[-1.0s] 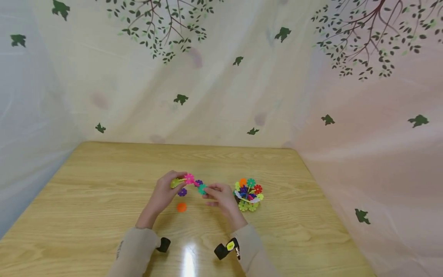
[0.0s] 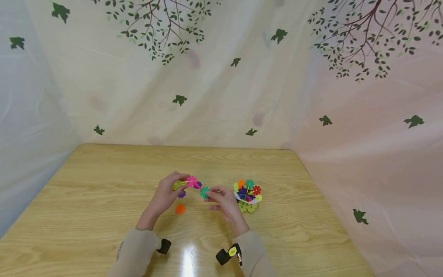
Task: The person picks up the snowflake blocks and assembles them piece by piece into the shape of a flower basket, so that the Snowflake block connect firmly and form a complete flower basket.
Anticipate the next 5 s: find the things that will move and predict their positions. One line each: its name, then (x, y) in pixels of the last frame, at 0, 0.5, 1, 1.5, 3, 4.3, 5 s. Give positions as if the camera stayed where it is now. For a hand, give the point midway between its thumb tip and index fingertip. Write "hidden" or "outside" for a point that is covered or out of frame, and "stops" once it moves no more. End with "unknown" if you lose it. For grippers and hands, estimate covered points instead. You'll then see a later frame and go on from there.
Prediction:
yellow and pink snowflake block chain: (186, 183) (187, 185) (188, 185) (188, 184) (195, 179) stops
pink snowflake block: (198, 187) (199, 191) (197, 192) (198, 191) (208, 187) (206, 191) (208, 193)
teal snowflake block: (205, 192) (202, 197) (199, 200) (200, 197) (210, 194) (209, 200) (210, 201)
right hand: (208, 192) (205, 197) (201, 200) (202, 196) (213, 194) stops

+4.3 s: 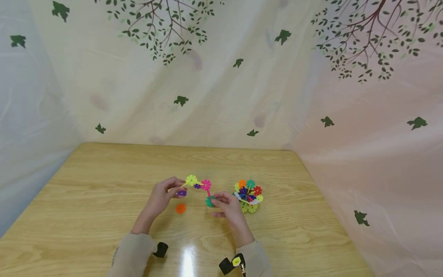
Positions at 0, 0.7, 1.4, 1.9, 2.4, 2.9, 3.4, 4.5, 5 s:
yellow and pink snowflake block chain: (197, 182) (197, 183) (199, 186) (199, 191) (196, 194) (195, 188) stops
left hand: (185, 187) (184, 187) (188, 189) (191, 193) (196, 197) (198, 190) (201, 190) stops

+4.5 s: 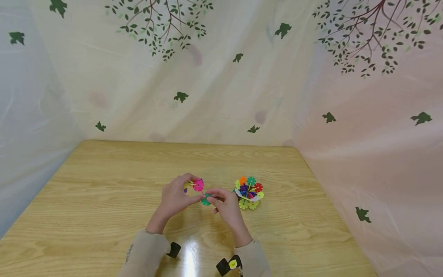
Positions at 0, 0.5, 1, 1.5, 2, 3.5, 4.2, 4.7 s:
yellow and pink snowflake block chain: (193, 185) (193, 184) (192, 185) (191, 183) (192, 183) (183, 176) (193, 183) (193, 181)
pink snowflake block: (204, 192) (204, 192) (202, 192) (202, 190) (203, 189) (195, 182) (205, 188) (205, 187)
left hand: (203, 189) (203, 187) (202, 188) (201, 187) (202, 185) (193, 178) (203, 184) (197, 177)

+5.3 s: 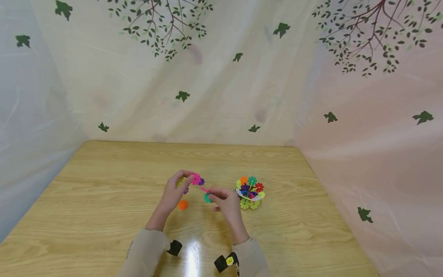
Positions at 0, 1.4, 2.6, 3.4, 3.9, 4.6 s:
yellow and pink snowflake block chain: (190, 179) (192, 182) (198, 185) (198, 185) (185, 178) (184, 179)
pink snowflake block: (205, 190) (199, 205) (199, 205) (199, 205) (199, 205) (196, 207)
teal snowflake block: (208, 198) (208, 193) (210, 192) (208, 192) (199, 182) (197, 183)
left hand: (195, 176) (196, 179) (204, 185) (203, 185) (192, 177) (191, 178)
right hand: (209, 192) (210, 188) (213, 187) (212, 187) (203, 200) (201, 208)

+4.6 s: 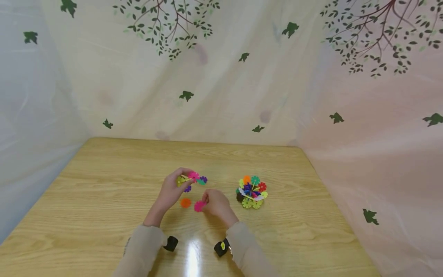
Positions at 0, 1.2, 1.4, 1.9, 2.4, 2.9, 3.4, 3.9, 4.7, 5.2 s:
yellow and pink snowflake block chain: (188, 178) (191, 183) (191, 183) (194, 183) (196, 182) (198, 183) (197, 182) (202, 178) (206, 178) (208, 181)
pink snowflake block: (199, 206) (206, 199) (206, 199) (206, 200) (206, 200) (207, 200) (208, 200) (214, 197) (218, 197) (217, 202)
teal snowflake block: (201, 182) (202, 190) (202, 191) (204, 191) (204, 192) (206, 192) (206, 192) (213, 189) (217, 189) (217, 194)
left hand: (195, 177) (198, 181) (199, 182) (202, 183) (204, 183) (205, 183) (205, 180) (195, 173) (195, 179) (196, 181)
right hand: (204, 206) (207, 199) (207, 200) (207, 200) (208, 199) (209, 199) (210, 198) (216, 196) stops

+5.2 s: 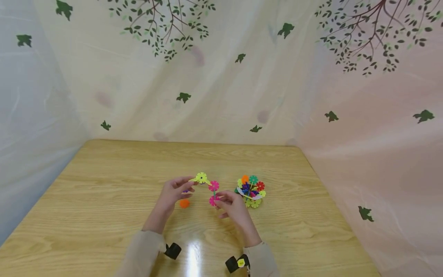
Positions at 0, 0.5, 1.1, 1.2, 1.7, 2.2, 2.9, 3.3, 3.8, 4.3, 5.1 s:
yellow and pink snowflake block chain: (206, 181) (212, 185) (216, 188) (216, 188) (224, 192) (227, 193) stops
pink snowflake block: (215, 201) (220, 204) (222, 210) (223, 211) (229, 217) (232, 218) (231, 219) (231, 220) (233, 219) (233, 220) (237, 218)
teal snowflake block: (215, 193) (220, 197) hidden hidden hidden hidden (234, 211) (233, 213) (235, 211) (235, 212) hidden
purple snowflake block: (202, 180) (202, 180) (202, 180) (202, 180) (202, 180) (202, 180) (202, 186) (202, 187) (207, 189) (209, 191) (210, 193)
left hand: (194, 180) (200, 184) (204, 187) (205, 188) (194, 180) (201, 177) (202, 182) (202, 187) (206, 187) (208, 189) (208, 191)
right hand: (217, 197) (223, 186) (213, 184) (213, 184) (219, 188) (224, 189) stops

